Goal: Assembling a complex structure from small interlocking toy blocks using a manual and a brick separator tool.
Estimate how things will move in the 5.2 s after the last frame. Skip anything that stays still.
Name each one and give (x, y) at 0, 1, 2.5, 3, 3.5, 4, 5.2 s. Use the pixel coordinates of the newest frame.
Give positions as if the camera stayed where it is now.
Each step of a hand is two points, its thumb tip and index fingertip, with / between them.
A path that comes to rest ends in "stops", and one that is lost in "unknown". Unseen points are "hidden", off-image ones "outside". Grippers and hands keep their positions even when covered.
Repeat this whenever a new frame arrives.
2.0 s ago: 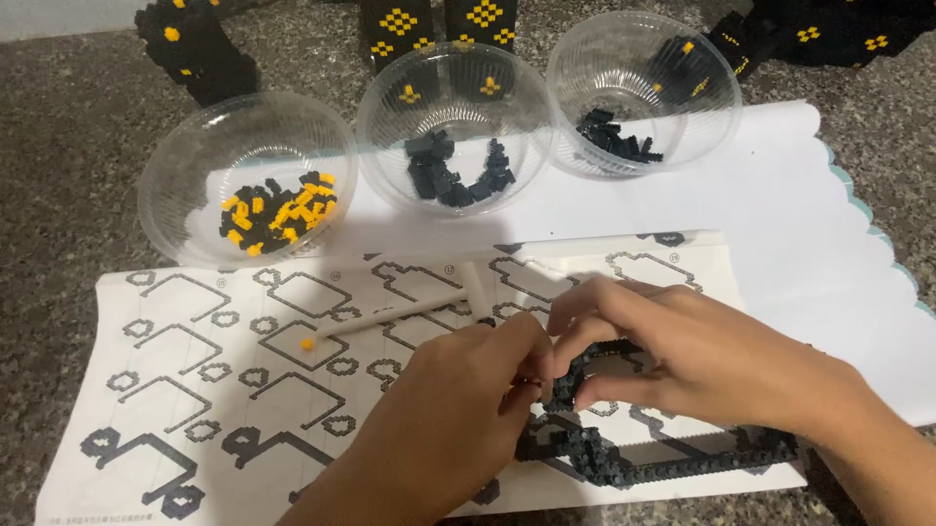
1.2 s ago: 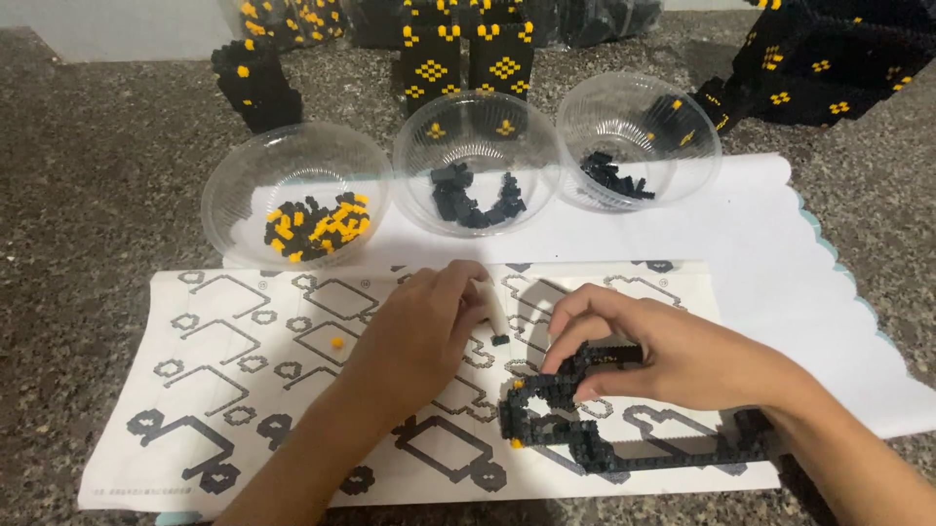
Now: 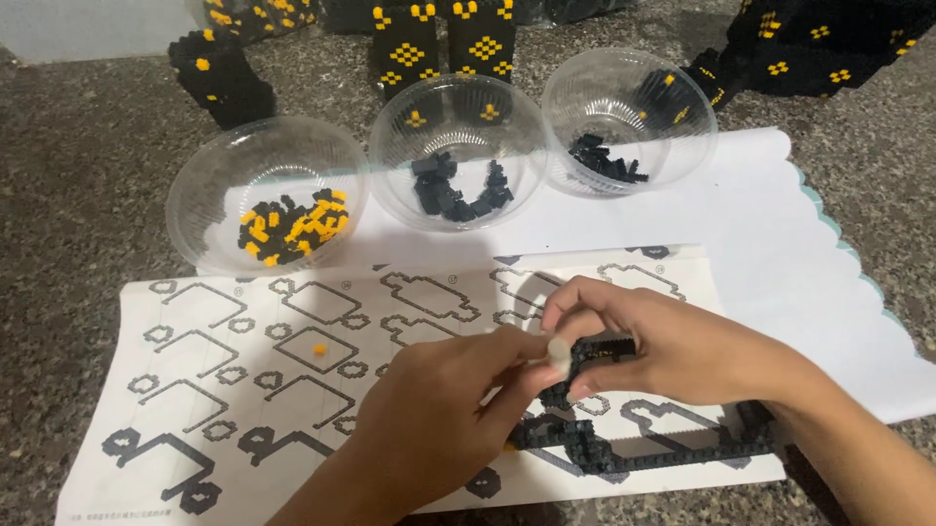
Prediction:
small white plastic hammer tool: (553, 355) (531, 356) (522, 366) (428, 287) (427, 300) (378, 338) (378, 338)
long black block frame assembly: (636, 412) (632, 410) (635, 404) (627, 408) (629, 408) (629, 408) (605, 410)
left hand: (547, 373)/(540, 364) (532, 377)/(513, 384) (520, 383)/(513, 380) (421, 302)/(416, 281) (421, 325)/(435, 293) (489, 359)/(507, 337) (348, 231)/(366, 222)
right hand: (567, 392)/(547, 343) (568, 393)/(547, 346) (567, 391)/(539, 330) (560, 372)/(547, 354) (561, 387)/(553, 371) stops

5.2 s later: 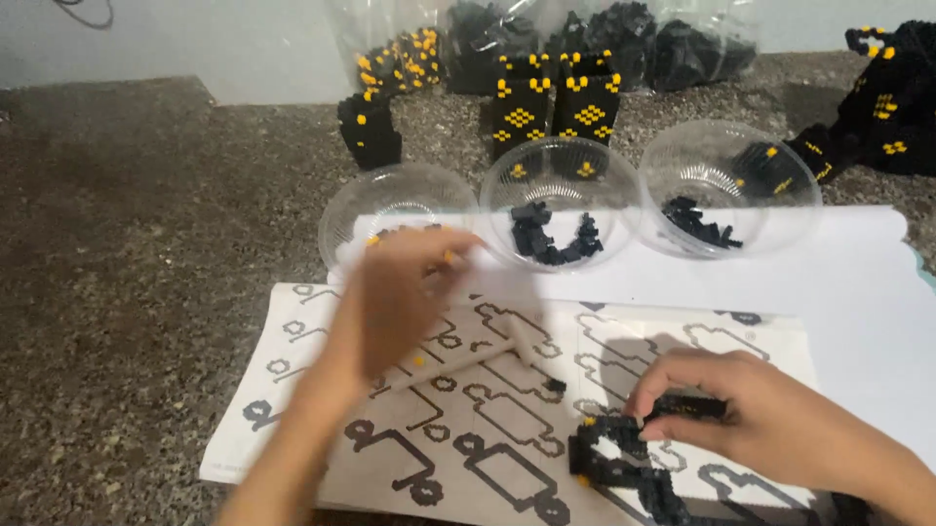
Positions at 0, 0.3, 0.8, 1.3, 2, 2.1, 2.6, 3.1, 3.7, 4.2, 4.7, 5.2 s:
long black block frame assembly: (687, 470) (698, 470) (716, 478) (719, 471) (721, 449) (718, 445) (713, 430) (725, 442) (723, 446) (728, 445) stops
left hand: (466, 266)/(481, 260) (408, 198)/(431, 207) (400, 217)/(412, 222) (584, 330)/(598, 320) (589, 428)/(595, 420) (588, 432)/(593, 418) (563, 428)/(595, 433) (572, 407)/(588, 434) (579, 419)/(594, 435) (562, 435)/(591, 442) (563, 424)/(592, 443) (564, 437)/(593, 444)
right hand: (643, 432)/(639, 425) (644, 432)/(640, 425) (649, 435)/(641, 426) (648, 434)/(642, 422) (635, 433)/(624, 409) (635, 431)/(629, 412) (629, 426)/(621, 410) (634, 435)/(624, 416) (625, 446)/(611, 401) (630, 447)/(610, 402) (635, 432)/(621, 417) (634, 438)/(618, 408)

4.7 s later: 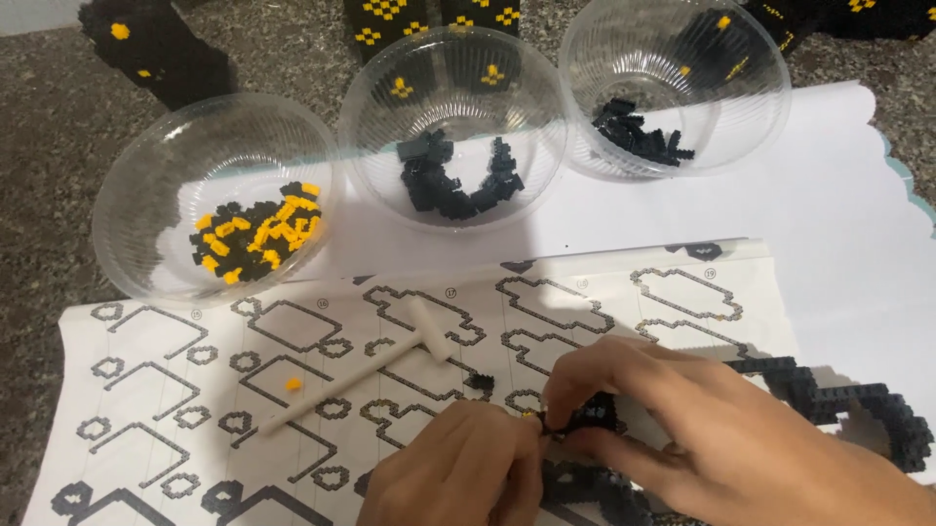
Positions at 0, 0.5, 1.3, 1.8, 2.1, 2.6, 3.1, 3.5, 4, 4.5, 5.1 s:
long black block frame assembly: (702, 450) (700, 446) (699, 446) (698, 448) (699, 449) (700, 451) (715, 456) (703, 466) (711, 472) stops
left hand: (481, 462)/(520, 491) (485, 478)/(522, 492) (496, 424)/(512, 493) (483, 468)/(523, 482) (501, 458)/(519, 489) (489, 475)/(521, 497) (542, 431)/(517, 514) (522, 447)/(513, 512) (515, 434)/(497, 513) (518, 426)/(491, 516) (527, 434)/(501, 498)
right hand: (579, 437)/(560, 417) (578, 436)/(557, 398) (571, 430)/(555, 407) (572, 432)/(554, 406) (575, 432)/(553, 397) (583, 438)/(557, 379) (592, 439)/(591, 383) (590, 446)/(585, 386) (585, 441)/(580, 391) stops

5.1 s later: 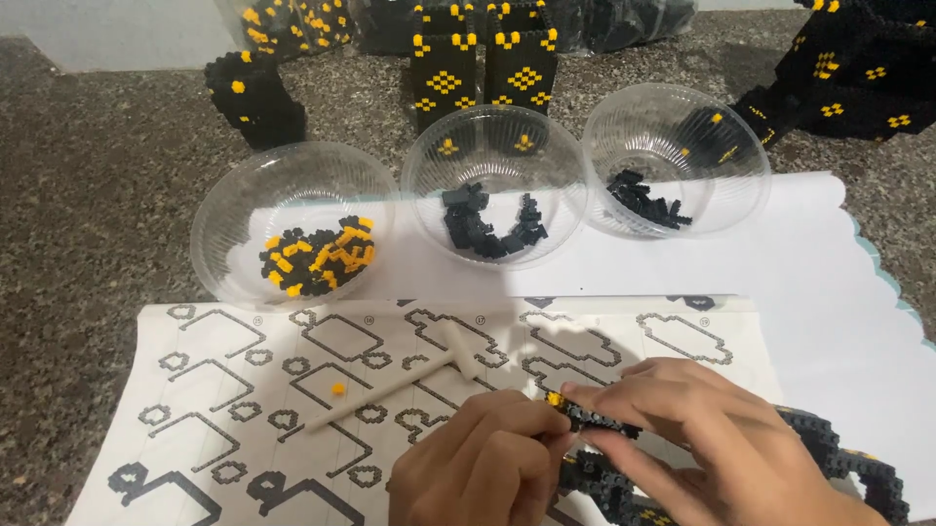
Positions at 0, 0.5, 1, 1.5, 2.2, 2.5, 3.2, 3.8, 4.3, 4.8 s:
small white plastic hammer tool: (402, 380) (402, 380) (402, 380) (402, 380) (402, 380) (422, 367) (493, 347) (559, 397) (567, 396) (576, 391)
long black block frame assembly: (708, 465) (707, 462) (709, 462) (706, 461) (696, 469) (698, 469) (681, 465) (690, 458) (695, 459) (701, 466)
left hand: (559, 424)/(535, 477) (556, 422)/(532, 481) (558, 425)/(534, 475) (544, 423)/(532, 482) (523, 403)/(517, 386) (456, 375)/(447, 324) (489, 361)/(505, 311) (533, 410)/(578, 360) (522, 402)/(582, 375) (529, 402)/(582, 370)
right hand: (598, 446)/(597, 402) (600, 443)/(596, 404) (597, 440)/(596, 405) (589, 443)/(589, 411) (586, 440)/(576, 393) (580, 445)/(570, 375) (664, 404)/(638, 466) (641, 368)/(585, 427) (645, 358)/(590, 420) (605, 405)/(588, 377)

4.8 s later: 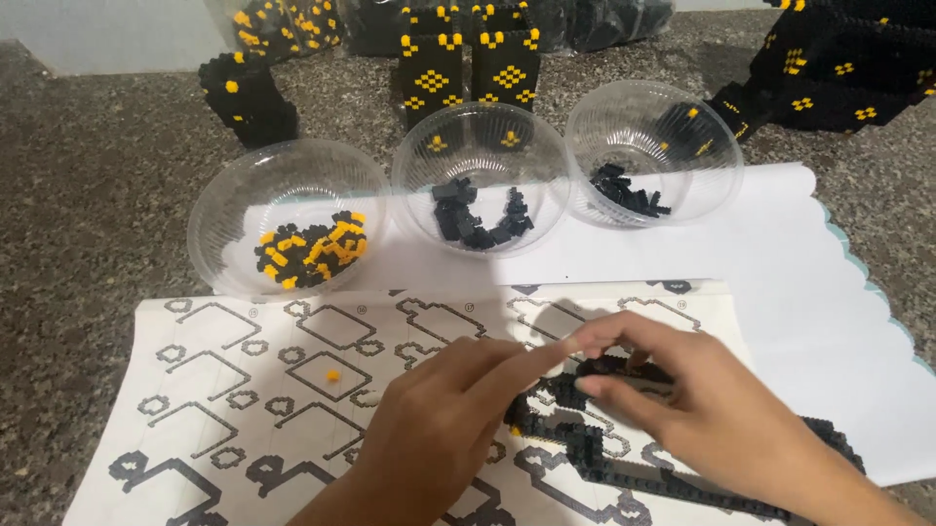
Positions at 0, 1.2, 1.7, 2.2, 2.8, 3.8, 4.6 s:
small white plastic hammer tool: (550, 359) (551, 361) (458, 331) (451, 336) (416, 355) stops
long black block frame assembly: (673, 435) (677, 441) (674, 442) (679, 426) (680, 427) (684, 433) (700, 431)
left hand: (511, 379)/(559, 345) (502, 389)/(555, 349) (444, 338)/(470, 290) (445, 351)/(468, 312) (482, 387)/(520, 358) (493, 372)/(508, 340) (458, 176)/(511, 176)
right hand: (584, 383)/(568, 358) (596, 382)/(552, 363) (578, 401)/(563, 362) (583, 399)/(565, 359) (580, 401)/(555, 370) (585, 401)/(556, 361) (590, 398)/(557, 364)

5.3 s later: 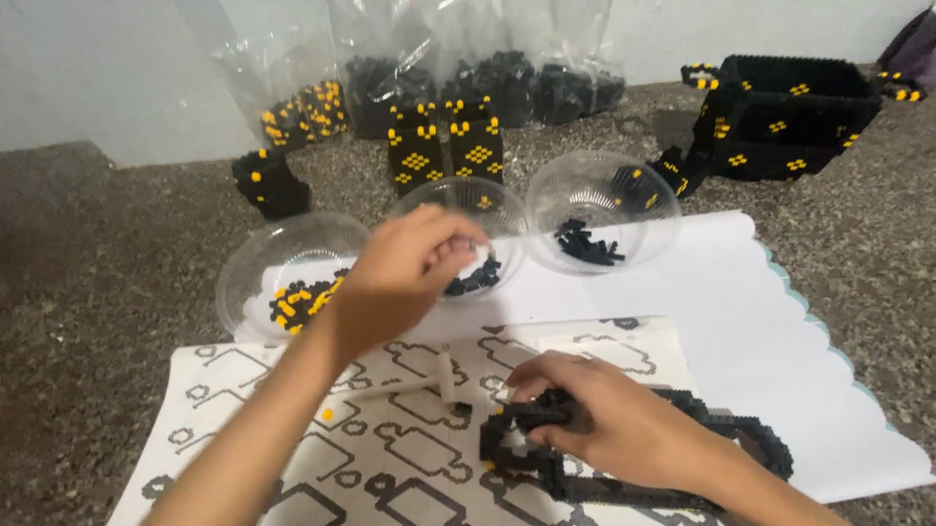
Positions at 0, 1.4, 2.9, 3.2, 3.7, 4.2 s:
small black brick: hidden (471, 371) (488, 425) (484, 421) (476, 416) (484, 426)
left hand: (471, 249)/(483, 253) (472, 386)/(479, 367) (490, 444)/(483, 417) (476, 442)/(478, 400) (477, 420)/(477, 410) (489, 443)/(484, 418)

